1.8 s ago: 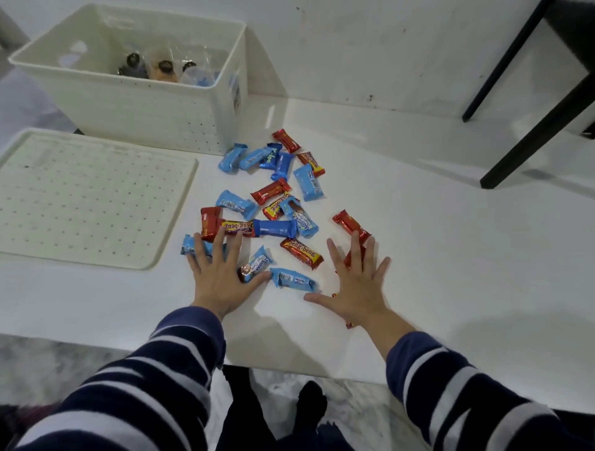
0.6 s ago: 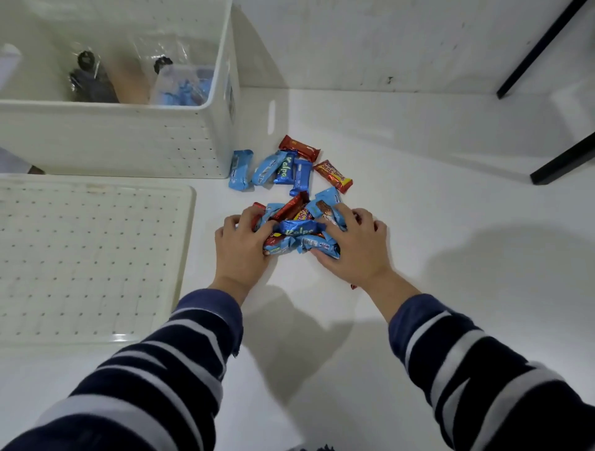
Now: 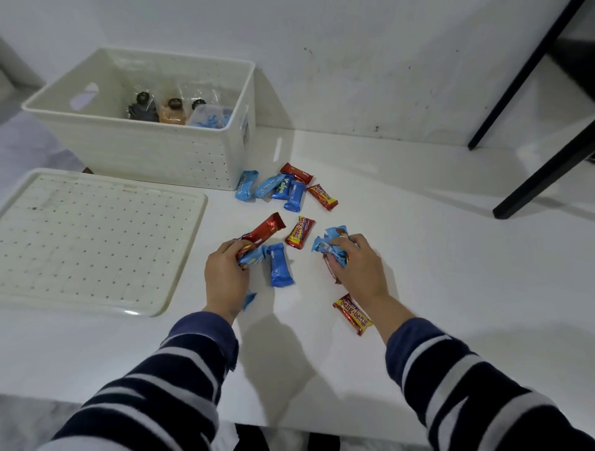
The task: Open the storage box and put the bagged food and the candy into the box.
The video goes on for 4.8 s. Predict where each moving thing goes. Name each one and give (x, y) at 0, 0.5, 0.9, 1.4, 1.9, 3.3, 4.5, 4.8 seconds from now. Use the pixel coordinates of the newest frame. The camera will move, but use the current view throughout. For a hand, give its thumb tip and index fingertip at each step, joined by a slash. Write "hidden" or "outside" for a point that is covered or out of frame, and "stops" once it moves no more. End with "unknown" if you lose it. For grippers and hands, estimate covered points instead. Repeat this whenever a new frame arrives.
bunch of red and light blue candy bars: (256, 245) (211, 167) (120, 35) (133, 98) (149, 130) stops
bunch of mostly light blue candy bars: (332, 244) (278, 166) (152, 50) (143, 107) (158, 125) hidden hidden hidden
bunch of blue and red candy bars: (271, 185) (271, 185) (271, 185) (271, 185) (271, 185) (271, 185) (269, 202) (265, 211)
left hand: (242, 259)/(250, 243) (190, 194)/(195, 163) (83, 52)/(85, 11) (108, 98)/(115, 95) (130, 105)/(133, 91) (294, 253)/(290, 225) (289, 202)/(288, 188) (290, 230)/(279, 194)
right hand: (330, 256)/(332, 242) (279, 178)/(276, 161) (154, 62)/(155, 44) (135, 108)/(147, 100) (124, 56)/(141, 72) (311, 271)/(318, 247) (293, 225)/(304, 201) (292, 250)/(309, 214)

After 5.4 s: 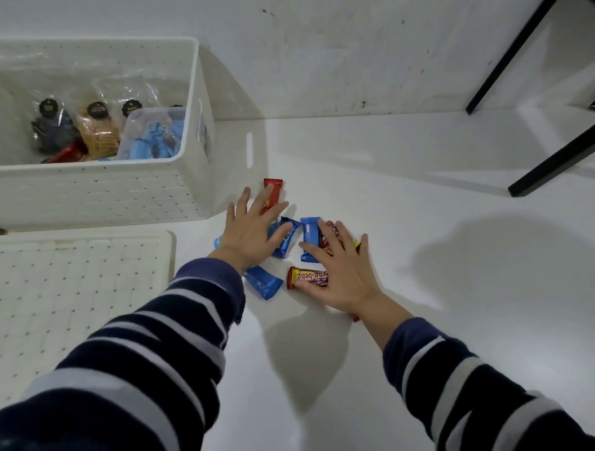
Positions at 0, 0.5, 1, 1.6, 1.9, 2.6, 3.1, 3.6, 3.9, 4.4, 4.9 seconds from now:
bunch of blue and red candy bars: (270, 238) (269, 247) (275, 243) (266, 259) (266, 278) (272, 291) (29, 155) outside outside stops
bunch of red-yellow and blue candy bars: (321, 252) (317, 249) (319, 251) (328, 260) (334, 252) (339, 271) (191, 135) (41, 68) (42, 142) stops
left hand: (289, 223)/(285, 201) (284, 283)/(283, 230) (281, 257)/(275, 236) (270, 270)/(266, 247) (273, 286)/(267, 264) (279, 301)/(273, 278) (82, 171)/(41, 127) outside (3, 126)/(4, 97) outside outside
right hand: (297, 276)/(303, 243) (302, 269)/(304, 243) (306, 267)/(315, 251) (321, 273)/(325, 257) (328, 271)/(333, 255) (336, 299)/(338, 281) (173, 160)/(168, 121) outside/(8, 54) outside/(27, 76) outside (88, 377)/(130, 323)

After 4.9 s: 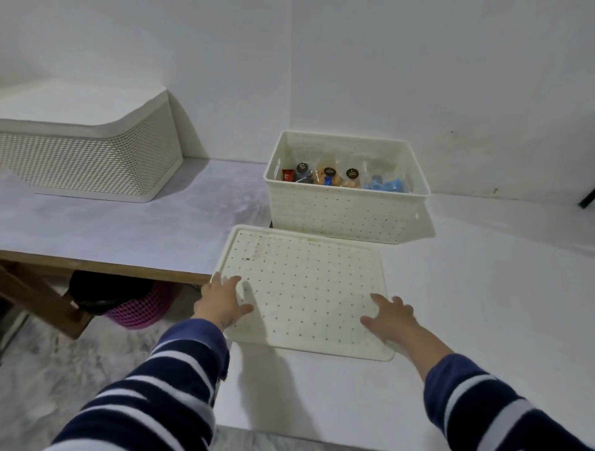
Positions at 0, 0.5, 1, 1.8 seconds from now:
white perforated box lid: (305, 291) (310, 294) (324, 204) (338, 190)
left hand: (253, 305)/(239, 275) (238, 318)/(227, 278) (247, 230)/(229, 189) (314, 163)/(288, 157)
right hand: (360, 316)/(373, 293) (361, 321)/(378, 292) (359, 222)/(404, 199) (378, 170)/(406, 159)

